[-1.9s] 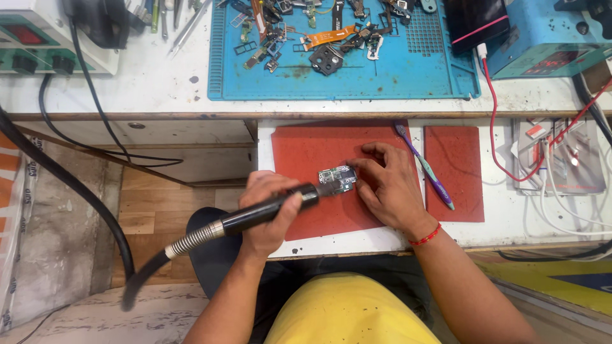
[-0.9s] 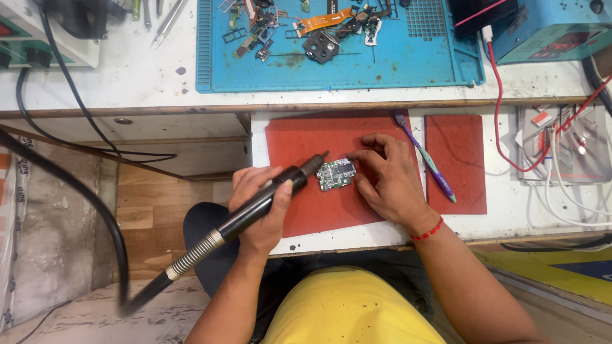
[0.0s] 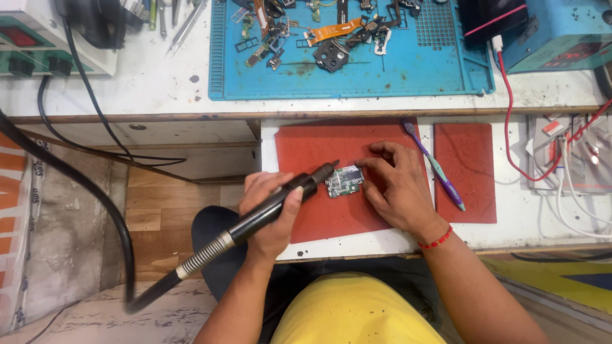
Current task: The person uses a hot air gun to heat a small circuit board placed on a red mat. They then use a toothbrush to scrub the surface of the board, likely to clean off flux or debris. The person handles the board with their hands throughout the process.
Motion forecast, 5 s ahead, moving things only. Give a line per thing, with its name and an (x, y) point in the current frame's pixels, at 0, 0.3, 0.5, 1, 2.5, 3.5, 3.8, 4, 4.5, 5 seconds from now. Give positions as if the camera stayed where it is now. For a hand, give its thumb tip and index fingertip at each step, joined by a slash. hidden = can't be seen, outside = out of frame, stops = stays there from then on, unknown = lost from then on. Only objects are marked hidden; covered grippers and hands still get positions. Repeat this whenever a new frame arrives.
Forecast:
black hot air gun handle: (265, 212) (272, 219) (269, 219) (271, 224) (253, 213) (257, 220) (255, 215) (258, 221) (258, 215) (258, 209)
small circuit board: (344, 181) (343, 179) (343, 181) (342, 179) (352, 171) (344, 189) (347, 189) (345, 187) (346, 179) (345, 180)
left hand: (299, 190)/(290, 179) (316, 206)/(310, 193) (313, 205)/(307, 191) (316, 212)/(311, 197) (284, 184)/(279, 175) (297, 203)/(295, 192) (292, 194)/(291, 187) (296, 201)/(294, 191) (290, 189)/(286, 181) (293, 187)/(286, 175)
right hand: (365, 183)/(360, 162) (366, 182)/(358, 161) (365, 182)/(359, 162) (365, 183)/(359, 161) (362, 185)/(361, 158) (351, 213)/(360, 178) (362, 211)/(342, 165) (359, 208)/(345, 165) (362, 199)/(349, 156) (362, 201)/(352, 155)

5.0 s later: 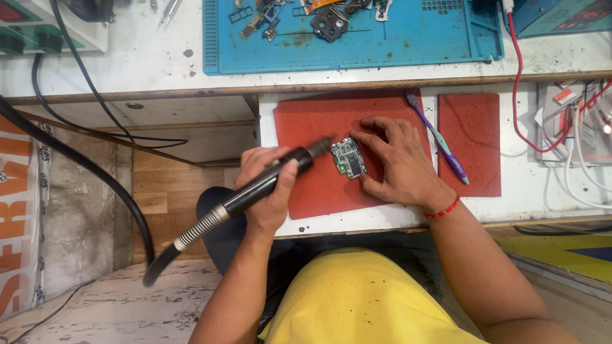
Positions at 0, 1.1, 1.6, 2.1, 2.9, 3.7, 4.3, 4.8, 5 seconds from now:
black hot air gun handle: (259, 187) (257, 192) (260, 195) (272, 202) (262, 190) (271, 200) (271, 194) (269, 196) (260, 196)
left hand: (295, 164)/(287, 153) (290, 167)/(287, 159) (301, 172)/(295, 162) (314, 188)/(308, 173) (296, 166)/(287, 155) (317, 189)/(310, 172) (314, 178)/(304, 164) (312, 181)/(304, 167) (298, 170)/(293, 162)
right hand: (365, 179)/(355, 132) (357, 174)/(355, 136) (373, 156)/(364, 134) (377, 156)/(360, 138) (374, 150)/(369, 129) (368, 160)/(363, 138) (368, 160)/(363, 138) (361, 173)/(354, 140) (355, 167)/(359, 137)

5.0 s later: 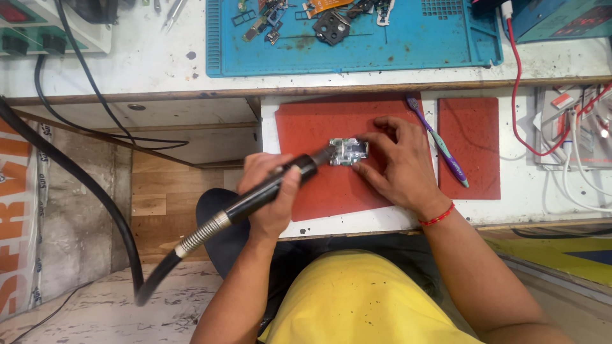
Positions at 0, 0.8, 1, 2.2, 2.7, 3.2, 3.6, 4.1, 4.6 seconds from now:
left hand: (299, 170)/(294, 162) (298, 169)/(289, 158) (310, 185)/(302, 169) (306, 170)/(293, 158) (316, 182)/(307, 163) (293, 171)/(285, 157) (304, 179)/(299, 165) (298, 168)/(289, 156) (299, 170)/(291, 159)
right hand: (357, 167)/(360, 137) (374, 158)/(362, 138) (373, 160)/(365, 137) (370, 159)/(365, 138) (370, 159)/(365, 138) (362, 171)/(356, 140) (367, 168)/(362, 139) (374, 161)/(365, 134) (377, 161)/(367, 132)

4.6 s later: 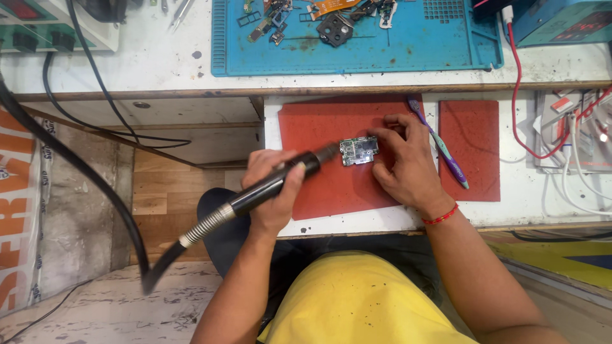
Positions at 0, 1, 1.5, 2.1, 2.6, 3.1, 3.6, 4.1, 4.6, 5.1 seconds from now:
black hot air gun handle: (265, 189) (268, 198) (267, 191) (272, 199) (278, 201) (277, 195) (277, 191) (271, 185) (275, 191) (278, 198)
small circuit board: (359, 150) (357, 150) (357, 151) (354, 151) (355, 152) (351, 155) (350, 157) (349, 159) (351, 157) (351, 148)
left hand: (304, 169)/(296, 158) (308, 180)/(301, 166) (301, 168)/(292, 156) (318, 186)/(308, 169) (322, 189)/(314, 171) (319, 175)/(308, 159) (317, 171)/(305, 157) (307, 162)/(296, 150) (318, 176)/(307, 158) (320, 182)/(310, 166)
right hand: (381, 160)/(371, 132) (378, 154)/(375, 132) (379, 153)/(375, 131) (377, 154)/(374, 132) (376, 154)/(371, 132) (373, 158)/(370, 136) (370, 160)/(367, 138) (371, 160)/(367, 138) (371, 157)/(368, 137) (357, 167)/(361, 137)

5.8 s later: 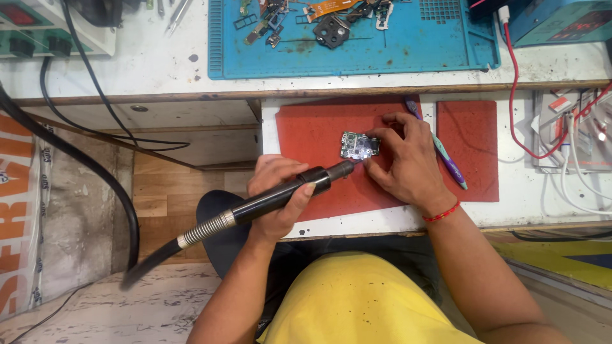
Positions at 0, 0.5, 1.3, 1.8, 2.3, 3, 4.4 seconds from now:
small circuit board: (360, 146) (361, 148) (359, 154) (356, 147) (353, 147) (350, 156) (349, 151)
left hand: (315, 186)/(305, 170) (311, 174)/(301, 164) (312, 176)/(302, 164) (313, 182)/(305, 165) (317, 186)/(308, 168) (319, 184)/(310, 167) (318, 178)/(309, 164)

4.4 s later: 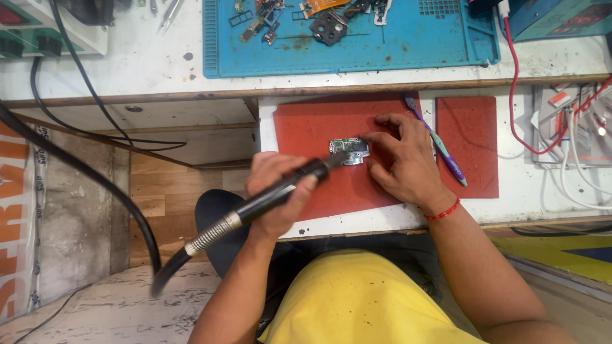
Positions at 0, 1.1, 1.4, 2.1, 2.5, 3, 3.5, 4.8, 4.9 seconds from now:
black hot air gun handle: (273, 197) (272, 194) (262, 192) (267, 197) (267, 194) (288, 210) (266, 199) (37, 57) (37, 57)
small circuit board: (349, 151) (354, 156) (352, 155) (355, 151) (357, 151) (346, 167) stops
left hand: (318, 179)/(308, 165) (309, 170)/(297, 160) (300, 169)/(292, 160) (312, 182)/(304, 167) (309, 175)/(299, 164) (334, 196)/(320, 171) (239, 199)/(250, 183) (192, 93)/(200, 95) (283, 129)/(269, 122)
right hand: (373, 163)/(365, 138) (377, 155)/(371, 133) (365, 170)/(359, 138) (368, 164)/(366, 136) (369, 164)/(366, 135) (345, 188)/(338, 152) (372, 171)/(388, 144) (414, 155)/(429, 138) (429, 142)/(447, 122)

